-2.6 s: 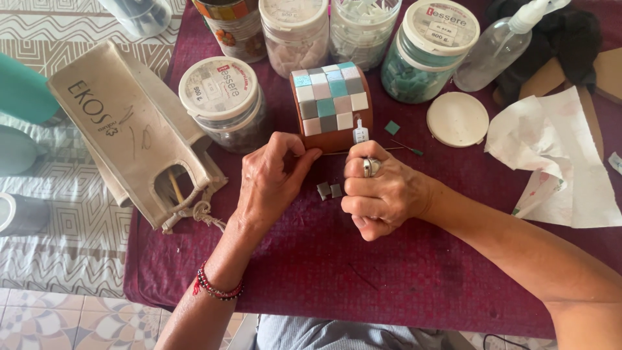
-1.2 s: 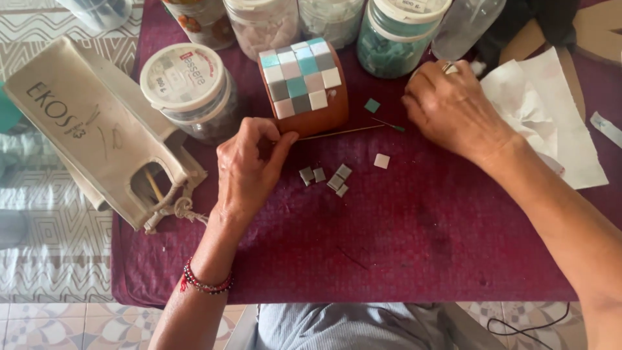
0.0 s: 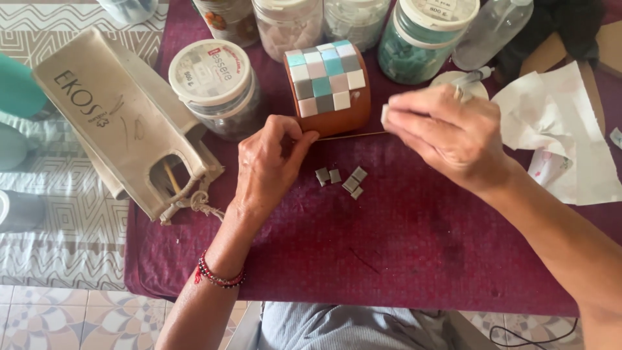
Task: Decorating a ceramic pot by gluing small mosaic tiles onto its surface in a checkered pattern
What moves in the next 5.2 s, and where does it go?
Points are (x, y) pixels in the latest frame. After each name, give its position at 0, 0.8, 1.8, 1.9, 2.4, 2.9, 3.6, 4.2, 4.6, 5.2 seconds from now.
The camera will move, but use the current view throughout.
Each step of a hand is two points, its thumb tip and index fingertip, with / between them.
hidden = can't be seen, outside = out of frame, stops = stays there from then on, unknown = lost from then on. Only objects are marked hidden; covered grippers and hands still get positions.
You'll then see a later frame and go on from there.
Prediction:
pale pink square mosaic tile: (386, 115) (354, 98) (355, 98) (354, 98) (354, 98) (353, 99) (357, 99) stops
right hand: (382, 121)/(384, 121) (357, 98)/(351, 100) (357, 101)/(350, 98) (357, 100)/(350, 97) (356, 102)/(349, 98) (356, 103)/(347, 97) (377, 84)/(375, 83) (354, 102)/(353, 96) (354, 101)/(353, 97) (377, 84)/(363, 37)

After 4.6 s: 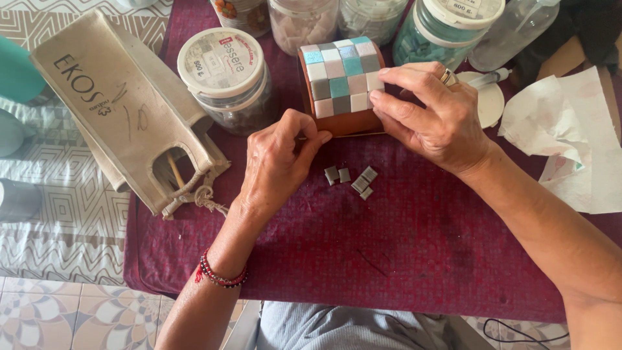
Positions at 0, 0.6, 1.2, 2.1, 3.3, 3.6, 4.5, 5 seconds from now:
terracotta pot with checkered mosaic tiles: (342, 86) (345, 86) (320, 93) (341, 89) (346, 89) (345, 86) (355, 99) (387, 123)
left hand: (325, 132)/(306, 140) (327, 133)/(306, 139) (325, 136)/(307, 141) (327, 133)/(307, 139) (329, 131)/(307, 137) (328, 139)/(305, 134) (345, 55)/(365, 65) (411, 145)/(417, 118)
right hand: (373, 98)/(373, 94) (401, 82)/(389, 31) (298, 72)/(297, 33) (372, 21)/(335, 40) (367, 23)/(339, 47) outside/(354, 6) (448, 63)/(384, 57) (366, 213)/(409, 117)

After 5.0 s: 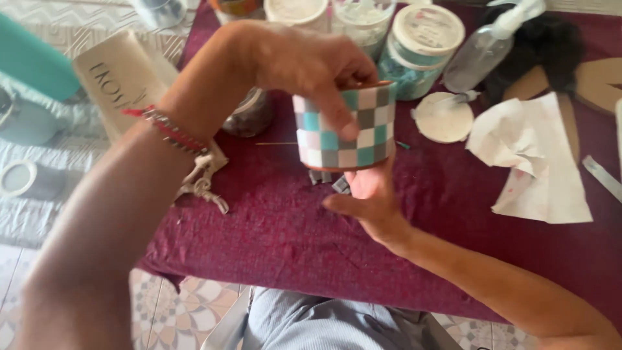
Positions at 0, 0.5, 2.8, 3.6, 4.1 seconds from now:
terracotta pot with checkered mosaic tiles: (345, 124) (379, 110) (402, 73) outside outside
left hand: (353, 138)/(369, 122) (359, 144)/(375, 98) outside (339, 45)/outside (300, 23)/outside
right hand: (328, 200)/(371, 123) (341, 158)/(418, 102) (383, 143)/(395, 78) outside outside

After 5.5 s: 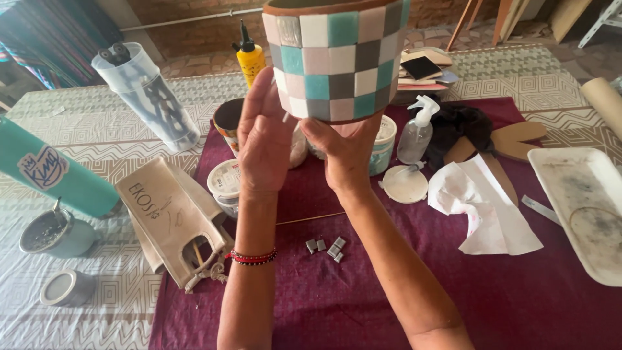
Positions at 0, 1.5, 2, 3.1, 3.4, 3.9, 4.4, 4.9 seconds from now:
terracotta pot with checkered mosaic tiles: (335, 58) (291, 73) (375, 58) (299, 70) (309, 64) (292, 96) (305, 170) (321, 173)
left hand: (264, 118)/(266, 71) (291, 119)/(211, 51) (216, 137)/(151, 66) (220, 151)/(205, 66) (204, 146)/(151, 68) (271, 124)/(254, 88) (282, 183)/(284, 169) (306, 179)/(305, 171)
right hand: (307, 122)/(364, 62) (332, 121)/(301, 78) (304, 113)/(444, 87) (285, 149)/(385, 42) (342, 110)/(312, 69) (350, 91)/(282, 103) (347, 149)/(323, 188) (345, 189)/(341, 179)

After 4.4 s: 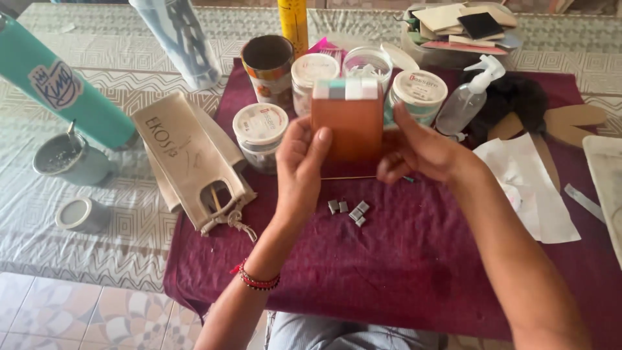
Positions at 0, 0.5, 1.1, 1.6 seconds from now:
terracotta pot with checkered mosaic tiles: (347, 121) (360, 127) (353, 135) (351, 137)
left hand: (324, 131)/(326, 116) (344, 131)/(343, 122) (340, 152)/(339, 146) (338, 153)/(336, 148)
right hand: (399, 102)/(359, 145) (382, 149)/(379, 137) (380, 154)/(375, 142) (377, 154)/(373, 140)

